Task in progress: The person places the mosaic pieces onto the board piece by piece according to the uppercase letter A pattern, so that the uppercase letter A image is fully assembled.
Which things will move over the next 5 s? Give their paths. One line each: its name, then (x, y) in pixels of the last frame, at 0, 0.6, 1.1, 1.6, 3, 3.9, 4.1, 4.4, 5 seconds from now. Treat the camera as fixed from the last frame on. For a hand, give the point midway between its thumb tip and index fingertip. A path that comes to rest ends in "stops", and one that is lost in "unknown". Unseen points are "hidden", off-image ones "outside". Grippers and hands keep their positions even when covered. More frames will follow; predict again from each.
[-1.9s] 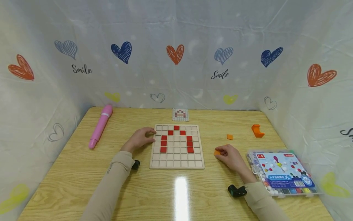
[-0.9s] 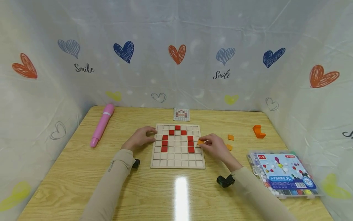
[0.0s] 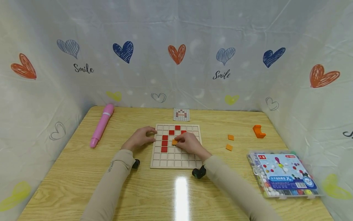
orange square mosaic tile: (229, 147) (229, 147) (229, 147) (229, 147) (229, 147) (219, 144) (219, 144) (218, 145) (205, 142)
right hand: (174, 142) (170, 143) (169, 143) (185, 142) (228, 148) (218, 144) (217, 145) (217, 145) (204, 142)

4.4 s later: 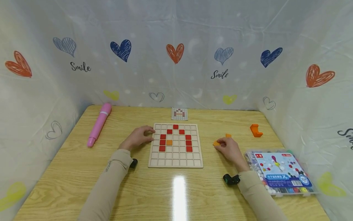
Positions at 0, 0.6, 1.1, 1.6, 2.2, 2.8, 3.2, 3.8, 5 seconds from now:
orange square mosaic tile: (216, 144) (203, 141) (187, 140) (178, 142) stops
orange square mosaic tile: (228, 136) (228, 136) (228, 136) (228, 136) (228, 136) (228, 136) (228, 136) (228, 136) (215, 136)
right hand: (215, 144) (202, 141) (186, 140) (178, 142) (175, 143) (175, 142) (186, 141) (222, 142) (214, 135)

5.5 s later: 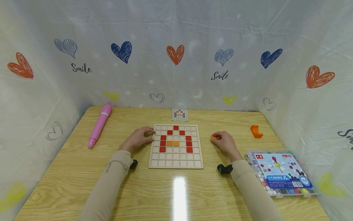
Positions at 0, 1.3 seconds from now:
orange square mosaic tile: (213, 139) (188, 141)
right hand: (210, 138) (186, 141)

